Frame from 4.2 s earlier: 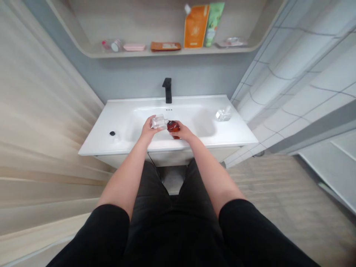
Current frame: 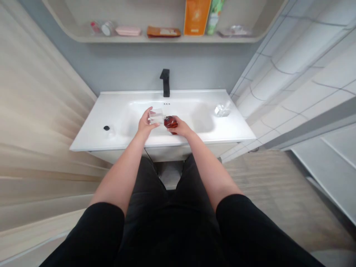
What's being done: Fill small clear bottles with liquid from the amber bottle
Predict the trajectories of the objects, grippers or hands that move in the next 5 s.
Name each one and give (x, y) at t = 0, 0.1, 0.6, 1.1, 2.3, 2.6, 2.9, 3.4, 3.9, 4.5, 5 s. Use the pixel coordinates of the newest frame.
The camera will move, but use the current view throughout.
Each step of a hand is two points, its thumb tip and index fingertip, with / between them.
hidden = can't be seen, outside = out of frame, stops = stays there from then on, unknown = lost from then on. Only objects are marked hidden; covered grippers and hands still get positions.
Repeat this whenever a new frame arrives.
small clear bottle: (156, 116) (156, 116) (157, 117) (157, 117) (157, 115) (157, 115) (157, 114) (158, 114) (159, 112) (160, 110) (164, 107)
left hand: (160, 125)/(153, 108) (160, 125)/(153, 108) (161, 125)/(153, 108) (161, 125)/(154, 108) (160, 124)/(155, 106) (160, 123)/(155, 105) (160, 123)/(155, 105) (161, 122)/(156, 104) (161, 121)/(157, 103) (161, 120)/(160, 100) (163, 116)/(165, 99)

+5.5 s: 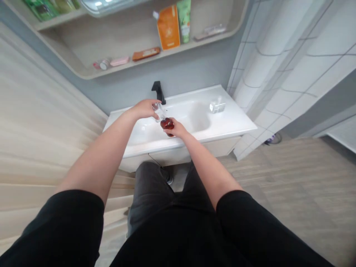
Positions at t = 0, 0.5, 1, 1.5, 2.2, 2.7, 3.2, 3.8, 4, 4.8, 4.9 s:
amber bottle: (168, 125) (168, 124) (168, 124) (168, 124) (169, 126) (170, 125) (180, 116) (225, 113) stops
small clear bottle: (160, 111) (162, 110) (163, 109) (164, 108) (156, 115) (145, 128) (144, 128) (148, 128) (148, 128) (156, 133) (156, 132)
left hand: (159, 120)/(161, 105) (160, 118)/(164, 104) (161, 116)/(165, 104) (162, 117)/(166, 102) (158, 122)/(155, 110) (151, 131)/(143, 127) (150, 132)/(143, 128) (153, 131)/(146, 129) (153, 131)/(146, 129) (160, 137)/(156, 128) (160, 138)/(156, 127)
right hand: (164, 132)/(166, 120) (164, 131)/(166, 120) (164, 131)/(167, 119) (164, 130)/(167, 119) (164, 132)/(166, 120) (164, 129)/(169, 119) (171, 122)/(177, 113) (218, 114)/(228, 106) (219, 114)/(231, 104) (155, 136)/(157, 126) (156, 136)/(158, 127)

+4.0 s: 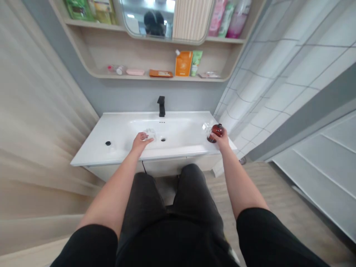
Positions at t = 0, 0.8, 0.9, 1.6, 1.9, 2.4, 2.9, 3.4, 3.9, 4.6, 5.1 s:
small clear bottle: (149, 135) (156, 140) (156, 140) (161, 139) (161, 139) (162, 139) (162, 140) stops
white pump cap: (111, 148) (111, 148) (111, 148) (113, 147) (134, 138) (152, 132) (157, 136) stops
left hand: (154, 139)/(146, 136) (159, 145)/(155, 136) (159, 146)/(155, 135) (119, 149)/(115, 147) (136, 139)/(135, 137) (153, 130)/(151, 131) (159, 136)/(156, 137) (159, 139)/(160, 131) (161, 137)/(157, 134) (159, 139)/(155, 136) (160, 141)/(156, 141)
right hand: (211, 133)/(219, 127) (156, 144)/(157, 134) (157, 144)/(158, 136) (157, 145)/(160, 136) (157, 145)/(160, 137) (156, 147)/(159, 137) (155, 146)/(157, 137) (156, 146)/(157, 137) (155, 145)/(158, 137) (156, 146)/(158, 137) (158, 148)/(158, 140)

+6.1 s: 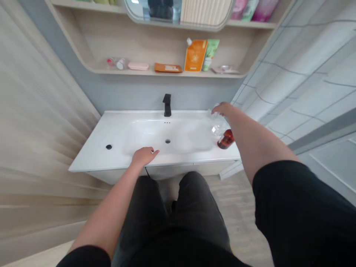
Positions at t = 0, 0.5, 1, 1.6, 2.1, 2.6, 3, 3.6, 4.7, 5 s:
small clear bottle: (214, 114) hidden hidden hidden (220, 123) stops
small clear bottle: (217, 130) (217, 130) (218, 129) (192, 130) (161, 143) (163, 146) stops
white pump cap: (223, 125) (223, 125) (223, 124) (194, 120) (162, 138) (163, 141) (163, 143) stops
left hand: (158, 150)/(153, 154) (159, 151)/(153, 157) (158, 151)/(153, 156) (160, 151)/(157, 146) (166, 150)/(159, 139) (162, 150)/(161, 136) (165, 150)/(164, 142) (166, 147)/(162, 142) stops
right hand: (211, 114)/(217, 110) (212, 121)/(220, 119) (215, 127)/(222, 125) (193, 126)/(192, 120) (163, 141)/(162, 130) (160, 155)/(162, 143) stops

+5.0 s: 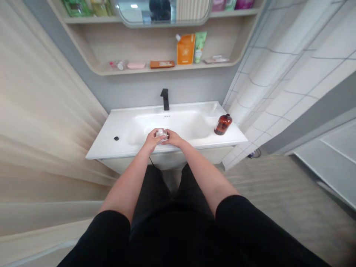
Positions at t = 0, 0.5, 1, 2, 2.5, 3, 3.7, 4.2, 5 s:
small clear bottle: (162, 136) (163, 136) (162, 137) (162, 137) (162, 137) (162, 136) (163, 136) (162, 134) (154, 130)
white pump cap: (161, 132) (160, 132) (159, 130) (154, 125) (133, 129) (103, 144) hidden hidden hidden
left hand: (166, 136)/(160, 132) (166, 136)/(162, 130) (164, 131)/(161, 129) (158, 127)/(155, 121) (136, 130)/(130, 126) (107, 142)/(101, 146) (146, 139)/(139, 130) (165, 140)/(161, 131) (157, 134)/(151, 127)
right hand: (161, 144)/(162, 134) (161, 144)/(162, 135) (161, 144)/(162, 135) (161, 144)/(162, 135) (162, 144)/(162, 134) (162, 144)/(162, 135) (162, 143)/(163, 134) (162, 141)/(163, 128) (217, 127)/(233, 118)

